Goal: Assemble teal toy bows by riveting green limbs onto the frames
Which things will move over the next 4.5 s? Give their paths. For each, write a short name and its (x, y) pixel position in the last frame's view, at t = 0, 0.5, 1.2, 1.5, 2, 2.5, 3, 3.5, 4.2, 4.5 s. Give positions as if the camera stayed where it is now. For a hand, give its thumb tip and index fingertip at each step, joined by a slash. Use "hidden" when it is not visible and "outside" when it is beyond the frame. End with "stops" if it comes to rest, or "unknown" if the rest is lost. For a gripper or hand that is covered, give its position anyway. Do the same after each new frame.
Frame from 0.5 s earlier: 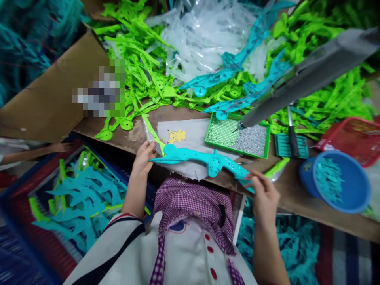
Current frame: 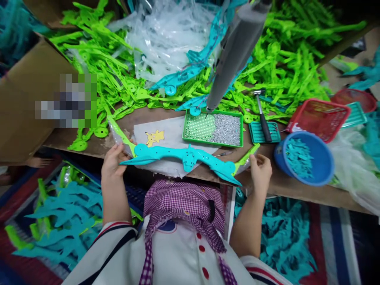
teal toy bow with green limbs: (189, 158) (183, 158) (193, 158) (190, 157) (187, 159) (187, 165) (188, 157) stops
thin metal tool: (223, 154) (223, 154) (223, 154) (223, 154) (223, 154) (214, 158) (225, 162) (239, 167) (263, 158) (284, 151)
left hand: (124, 141)/(126, 140) (119, 136)/(120, 135) (120, 146)/(108, 146) (165, 170)/(155, 169) (207, 168)/(208, 164) (202, 172)/(205, 168) (209, 163)/(210, 160) (208, 161)/(209, 160) stops
right hand: (250, 155)/(256, 155) (246, 155)/(249, 160) (303, 174)/(291, 174) (303, 173)/(292, 173) outside (220, 156)/(217, 157) (360, 150)/(347, 148) (251, 174)/(244, 174) (232, 166)/(237, 173) (300, 171)/(305, 163)

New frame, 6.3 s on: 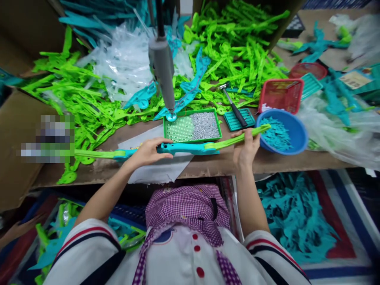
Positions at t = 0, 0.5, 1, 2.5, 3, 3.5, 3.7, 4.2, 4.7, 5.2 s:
teal toy bow with green limbs: (166, 148) (167, 149) (172, 158) (181, 163) (181, 162) (180, 161) (181, 161) (181, 162) (182, 160) (192, 155)
small hammer with black handle: (233, 105) (233, 105) (233, 105) hidden (235, 180) (251, 177) (259, 165) (251, 177) (257, 187) (200, 179)
left hand: (174, 156)/(172, 145) (173, 158)/(172, 149) (173, 162)/(178, 155) (176, 173)/(185, 161) (173, 171)/(185, 160) (173, 171)/(184, 160) (174, 171)/(184, 160) (174, 172)/(184, 160) (177, 170)/(187, 158) (142, 177)/(135, 167)
right hand: (249, 133)/(246, 134) (222, 165)/(221, 163) (245, 162)/(252, 151) unknown

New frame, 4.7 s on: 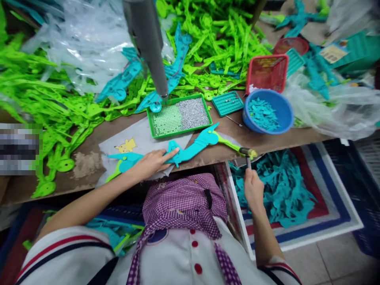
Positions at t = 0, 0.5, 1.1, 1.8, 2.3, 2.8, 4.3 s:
teal toy bow with green limbs: (173, 153) (183, 146) (180, 149) (180, 150) (180, 148) (183, 141) (185, 132)
small hammer with black handle: (249, 169) (193, 170) (163, 162) (148, 166) (172, 127) (193, 93) (193, 93)
left hand: (170, 163)/(178, 150) (132, 176)/(122, 167) (110, 184)/(110, 186) (110, 186)/(110, 187) (94, 191)/(93, 189) (74, 180)/(76, 181) (179, 138)/(175, 129)
right hand: (248, 170)/(247, 181) (186, 169)/(191, 176) (155, 167)/(165, 167) (140, 172)/(154, 169) unknown

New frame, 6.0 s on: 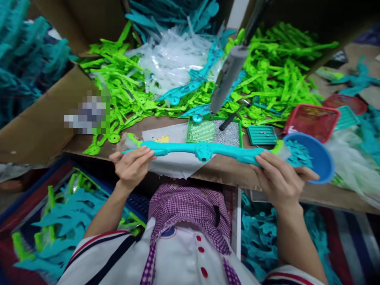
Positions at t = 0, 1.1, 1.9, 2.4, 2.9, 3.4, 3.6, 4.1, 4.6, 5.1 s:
teal toy bow with green limbs: (203, 151) (201, 149) (202, 129) (191, 155) (196, 153) (198, 154) (196, 153) (196, 156) (198, 159) (199, 158)
left hand: (152, 155)/(155, 154) (132, 145)/(127, 136) (124, 138)/(122, 134) (112, 134)/(109, 137) (143, 161)/(139, 159) (197, 148)/(196, 143) (195, 158)/(195, 149) (195, 164)/(197, 151) (198, 167)/(199, 152) (200, 168)/(199, 152)
right hand: (254, 170)/(255, 155) (268, 163)/(272, 155) (291, 161)/(296, 151) unknown

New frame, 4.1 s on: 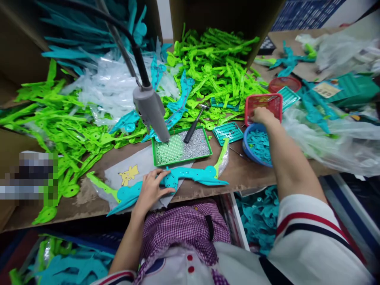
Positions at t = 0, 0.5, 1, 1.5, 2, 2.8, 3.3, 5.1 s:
teal toy bow with green limbs: (171, 178) (173, 181) (173, 181) (174, 181) (157, 215) outside outside hidden
left hand: (172, 188)/(170, 172) (176, 190)/(172, 173) (178, 191)/(172, 173) (174, 192)/(169, 172) (133, 219)/(137, 208) outside outside (182, 199)/(171, 191)
right hand: (249, 120)/(254, 120) (248, 118)/(246, 117) (199, 168)/(201, 175) (195, 173)/(196, 174) (187, 223)/(184, 203) outside (143, 252)/(144, 250) (163, 194)/(161, 193)

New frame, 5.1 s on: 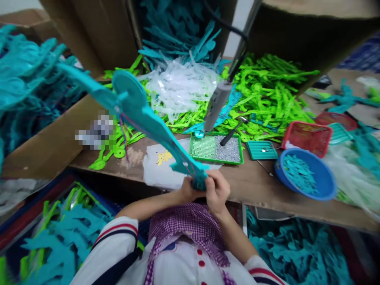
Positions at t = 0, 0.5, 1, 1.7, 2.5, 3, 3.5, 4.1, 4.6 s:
teal bow frame half with wires: (181, 158) (242, 156) (252, 151) (225, 148) (225, 151) (226, 148) stops
left hand: (210, 190)/(199, 180) (244, 197)/(240, 179) (245, 187)/(237, 173) (230, 167)/(220, 156) stops
right hand: (207, 173)/(201, 174) (266, 158)/(260, 157) (262, 149)/(260, 148) (268, 146)/(267, 146) (232, 160)/(232, 156) (229, 162)/(225, 156) (268, 147)/(271, 148) (226, 164)/(221, 160) (230, 171)/(225, 157)

